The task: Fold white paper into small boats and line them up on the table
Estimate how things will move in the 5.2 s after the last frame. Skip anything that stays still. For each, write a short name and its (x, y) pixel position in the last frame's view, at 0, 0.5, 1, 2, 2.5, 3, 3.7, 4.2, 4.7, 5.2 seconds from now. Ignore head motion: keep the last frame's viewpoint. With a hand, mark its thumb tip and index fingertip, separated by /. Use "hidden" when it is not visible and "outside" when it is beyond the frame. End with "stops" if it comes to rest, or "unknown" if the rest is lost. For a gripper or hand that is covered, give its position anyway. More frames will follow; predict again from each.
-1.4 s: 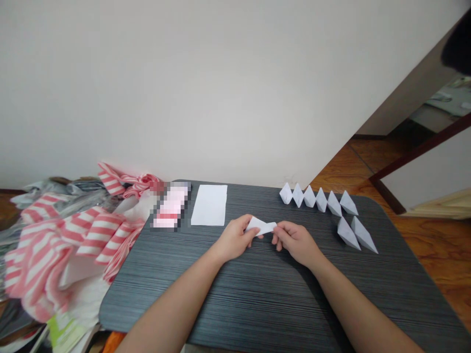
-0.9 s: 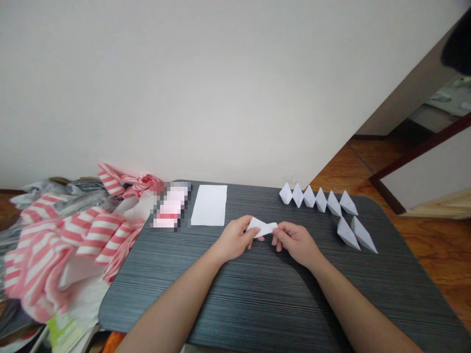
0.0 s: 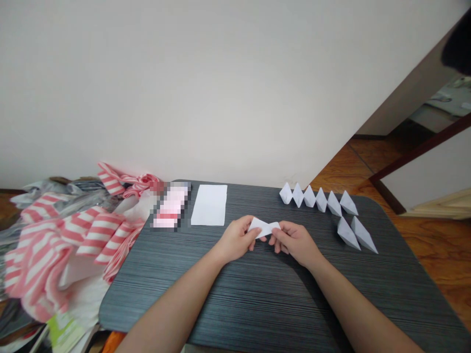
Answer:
folded white paper: (263, 227) (264, 228) (265, 228) (267, 224) (270, 220) (267, 226) (269, 225) (266, 227) (265, 225) (265, 220)
left hand: (262, 229)/(262, 230) (264, 230)/(264, 232) (269, 238)/(266, 231) (262, 229)/(264, 225) (258, 225)/(260, 221) (265, 234)/(265, 234) (267, 234)/(268, 242) (266, 237)/(268, 243) (263, 232)/(264, 240) (260, 225)/(262, 232)
right hand: (272, 230)/(273, 241) (270, 233)/(271, 242) (269, 233)/(271, 241) (274, 228)/(274, 234) (279, 224)/(278, 233) (274, 230)/(276, 240) (269, 234)/(273, 244) (271, 232)/(273, 242) (277, 227)/(278, 239) (281, 222)/(279, 235)

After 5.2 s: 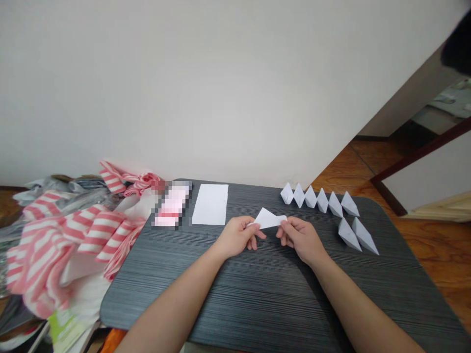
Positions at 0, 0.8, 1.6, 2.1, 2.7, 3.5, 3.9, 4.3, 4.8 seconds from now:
folded white paper: (266, 220) (267, 221) (263, 224) (263, 225) (263, 228) (262, 225) (262, 225) (263, 227) (262, 229)
left hand: (261, 225)/(262, 231) (258, 222)/(259, 220) (261, 226)/(257, 222) (259, 226)/(260, 225) (263, 232)/(263, 238) (261, 226)/(259, 239) (262, 226)/(262, 240) (263, 228)/(263, 240) (265, 233)/(269, 231)
right hand: (283, 221)/(280, 234) (284, 221)/(280, 232) (279, 229)/(280, 224) (276, 230)/(272, 227) (276, 229)/(276, 224) (276, 230)/(269, 227) (274, 231)/(270, 229) (275, 229)/(269, 231) (275, 230)/(270, 233)

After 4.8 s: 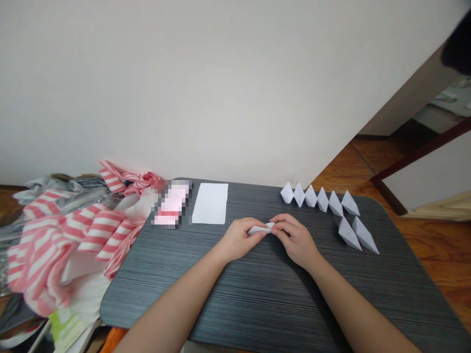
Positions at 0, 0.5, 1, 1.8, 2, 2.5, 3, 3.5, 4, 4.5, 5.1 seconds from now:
right hand: (276, 229)/(271, 233) (276, 230)/(272, 233) (279, 227)/(273, 228) (274, 230)/(273, 218) (273, 231)/(271, 232) (272, 234)/(274, 243) (274, 234)/(267, 234) (274, 234)/(266, 235) (274, 235)/(267, 238) (273, 239)/(267, 242) (271, 235)/(272, 243)

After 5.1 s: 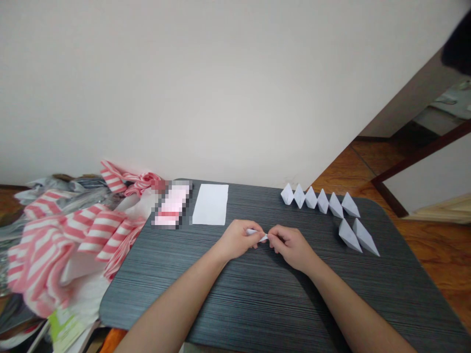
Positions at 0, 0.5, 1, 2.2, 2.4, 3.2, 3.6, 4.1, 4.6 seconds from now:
folded white paper: (258, 235) (259, 235) (260, 230) (262, 233) (262, 247) (265, 224) (264, 227) (264, 230) (261, 232)
left hand: (264, 235)/(266, 239) (264, 235)/(266, 240) (262, 228)/(262, 234) (258, 225)/(265, 223) (268, 238)/(274, 234) (256, 227)/(262, 227) (256, 228)/(265, 228) (256, 231)/(265, 231) (262, 235)/(263, 238)
right hand: (270, 236)/(271, 245) (270, 236)/(270, 244) (275, 232)/(275, 239) (278, 229)/(278, 237) (271, 234)/(273, 243) (286, 221)/(278, 220) (277, 229)/(277, 227) (275, 233)/(280, 234) (274, 234)/(275, 236)

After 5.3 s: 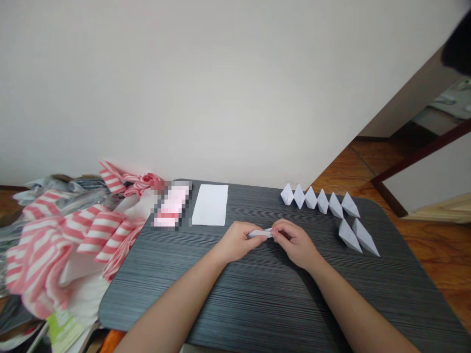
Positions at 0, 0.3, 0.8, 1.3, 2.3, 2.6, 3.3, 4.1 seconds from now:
left hand: (267, 237)/(268, 240) (261, 227)/(264, 233) (263, 227)/(265, 234) (264, 231)/(269, 234) (265, 232)/(272, 233) (267, 235)/(271, 232) (263, 230)/(268, 226) (263, 230)/(264, 232)
right hand: (274, 233)/(273, 238) (278, 232)/(274, 224) (276, 233)/(269, 227) (275, 232)/(270, 234) (275, 231)/(271, 235) (274, 232)/(270, 236) (273, 233)/(272, 234) (274, 233)/(274, 239)

